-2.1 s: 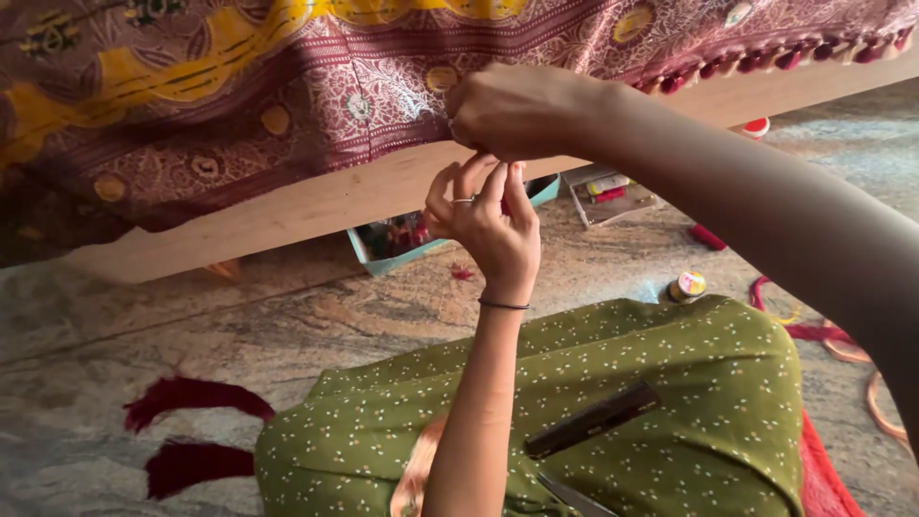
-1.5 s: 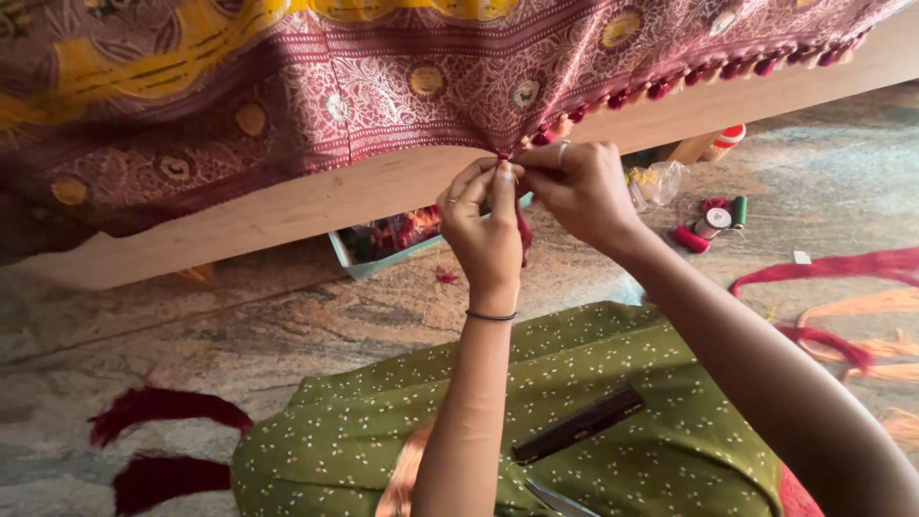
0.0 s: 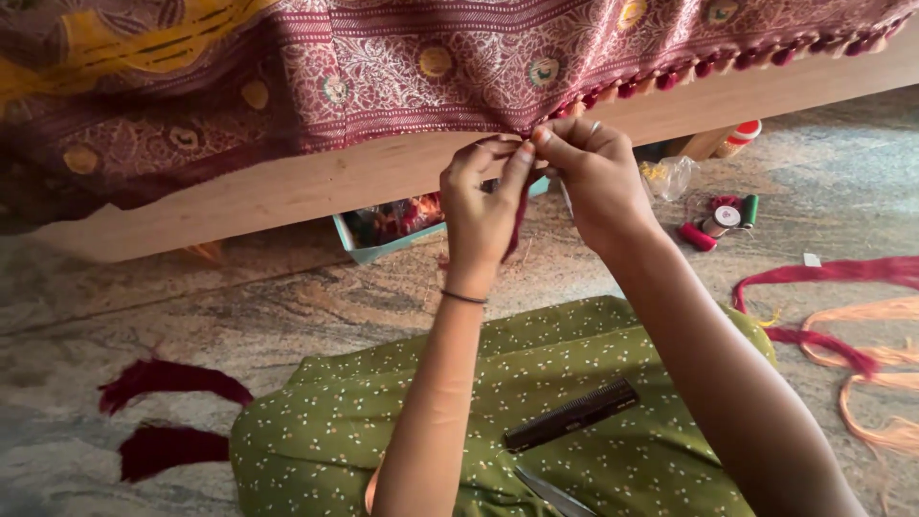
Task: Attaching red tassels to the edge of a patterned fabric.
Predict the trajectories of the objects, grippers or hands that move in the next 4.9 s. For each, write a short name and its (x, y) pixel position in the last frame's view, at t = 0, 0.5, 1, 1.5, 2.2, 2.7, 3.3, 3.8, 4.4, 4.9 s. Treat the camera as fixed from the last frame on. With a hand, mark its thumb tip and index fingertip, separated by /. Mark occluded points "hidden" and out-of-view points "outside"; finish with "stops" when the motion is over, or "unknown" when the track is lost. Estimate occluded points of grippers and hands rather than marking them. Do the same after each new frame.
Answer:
dark red thread bundle: (518, 218) (522, 210) (523, 216) (521, 210) (520, 205) (528, 202) (516, 192) (524, 199) (553, 205) (547, 191)
maroon and yellow patterned fabric: (376, 65) (368, 73) (373, 64) (368, 70) (365, 62) (367, 71) (366, 65) (365, 64) (381, 58) (395, 56)
left hand: (531, 152)/(520, 154) (501, 144)/(499, 134) (523, 150)/(520, 143) (507, 143)/(501, 143) (515, 131)/(516, 133) (517, 136)/(514, 125) (503, 137)/(497, 135) (509, 129)/(505, 133) (540, 115)/(544, 154) (538, 109)/(539, 145)
right hand: (543, 133)/(536, 138) (536, 143)/(531, 147) (547, 139)/(548, 133) (530, 156)/(525, 139) (543, 148)/(544, 149) (540, 128)/(541, 115) (543, 131)/(536, 119) (536, 138)/(539, 135) (573, 106)/(574, 99) (574, 108)/(571, 109)

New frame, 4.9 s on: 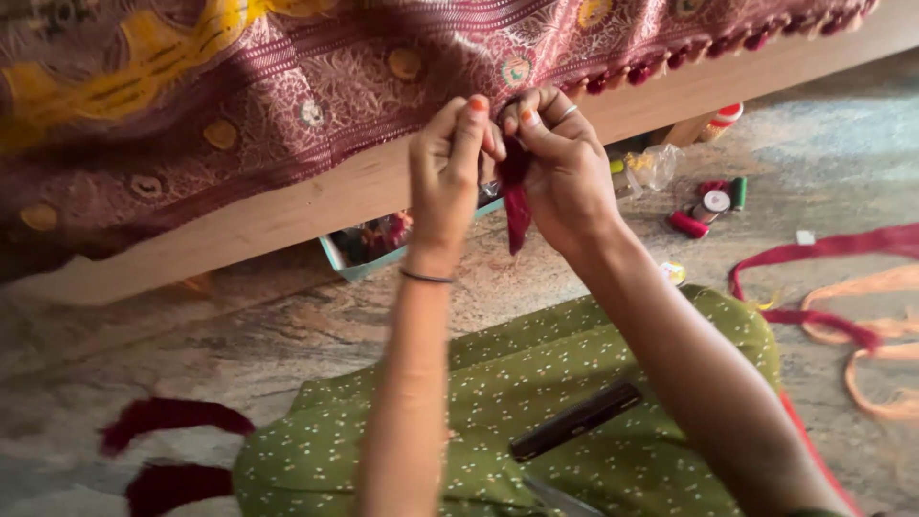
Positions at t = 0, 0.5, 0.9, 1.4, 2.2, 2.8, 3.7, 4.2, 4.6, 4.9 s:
dark red thread bundle: (514, 195) (516, 193) (535, 218) (514, 189) (528, 212) (503, 178) (511, 214) (510, 213) (514, 217) (519, 236)
black-handled scissors: (580, 508) (580, 508) outside (768, 424) (685, 271) (693, 236) (678, 154) (693, 167) (677, 152) (660, 150)
maroon and yellow patterned fabric: (347, 76) (360, 86) (387, 83) (364, 78) (375, 76) (348, 83) (353, 82) (343, 89) (351, 82) (351, 85)
left hand: (495, 116)/(502, 151) (512, 143)/(479, 154) (511, 145)/(490, 159) (469, 134)/(473, 149) (471, 149)/(477, 157) (483, 122)/(494, 143) (495, 171)/(514, 169) (488, 141)/(507, 149) (497, 164)/(518, 161) (497, 171)/(514, 161)
right hand: (531, 111)/(529, 112) outside outside (682, 451)/(698, 448) (638, 308)/(654, 331) (675, 294)/(672, 283) (717, 219)/(732, 187) (726, 233)/(739, 197) (724, 212)/(740, 183) (704, 208)/(734, 173)

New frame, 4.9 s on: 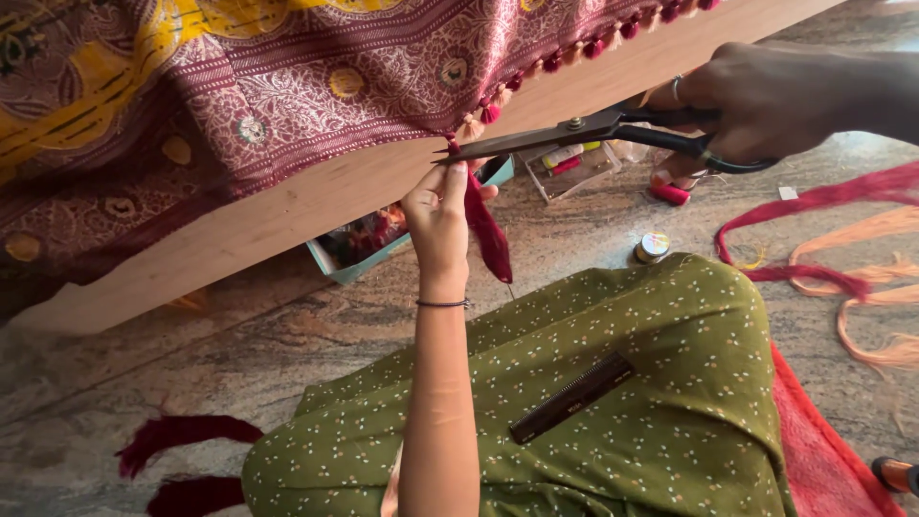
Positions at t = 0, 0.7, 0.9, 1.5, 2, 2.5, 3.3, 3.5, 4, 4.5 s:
dark red thread bundle: (485, 227) (484, 225) (485, 223) (470, 220) (458, 229) (568, 339) (592, 311) stops
black-handled scissors: (597, 126) (596, 130) (597, 132) (721, 446) (635, 457) stops
maroon and yellow patterned fabric: (287, 93) (291, 93) (295, 95) (262, 96) (262, 96) (262, 96) (256, 108) (253, 95) (273, 71) (279, 67)
left hand: (459, 163)/(476, 152) (461, 163)/(478, 160) (461, 160)/(476, 160) (445, 170)/(461, 165) (433, 179)/(455, 171) (372, 226)/(379, 222) (396, 155)/(402, 152) (429, 132)/(446, 149) (462, 119)/(479, 116) (445, 118)/(456, 112)
right hand: (668, 179)/(694, 140) (704, 160)/(690, 133) (708, 156)/(701, 143) (739, 472)/(732, 439) (524, 314)/(528, 283) (634, 357)/(632, 347) (558, 187)/(572, 179) (578, 70)/(568, 65) outside (618, 25)/(601, 34)

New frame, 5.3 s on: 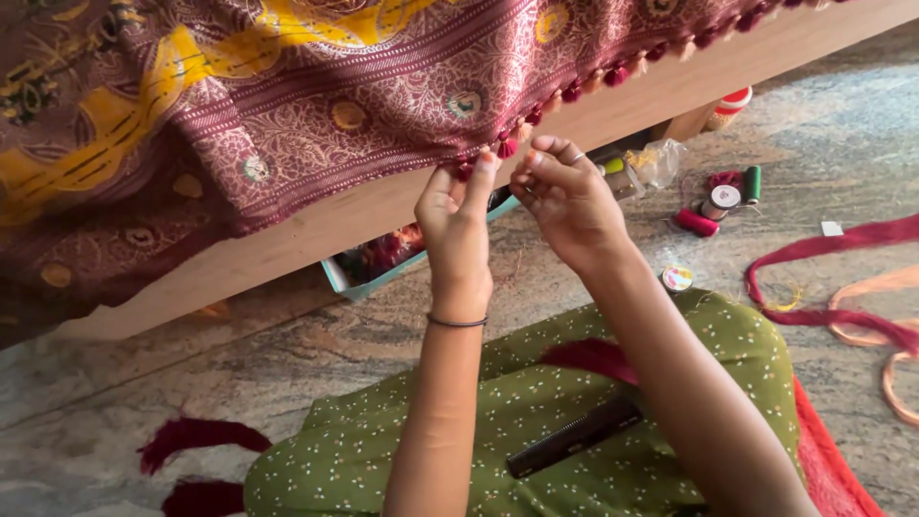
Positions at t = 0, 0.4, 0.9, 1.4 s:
maroon and yellow patterned fabric: (292, 129) (303, 148) hidden hidden
left hand: (482, 158)/(491, 158) (470, 249)/(454, 199) (288, 458)/(269, 442) outside
right hand: (538, 159)/(542, 142) (642, 339)/(648, 322) (812, 373)/(823, 387) (691, 330)/(716, 352)

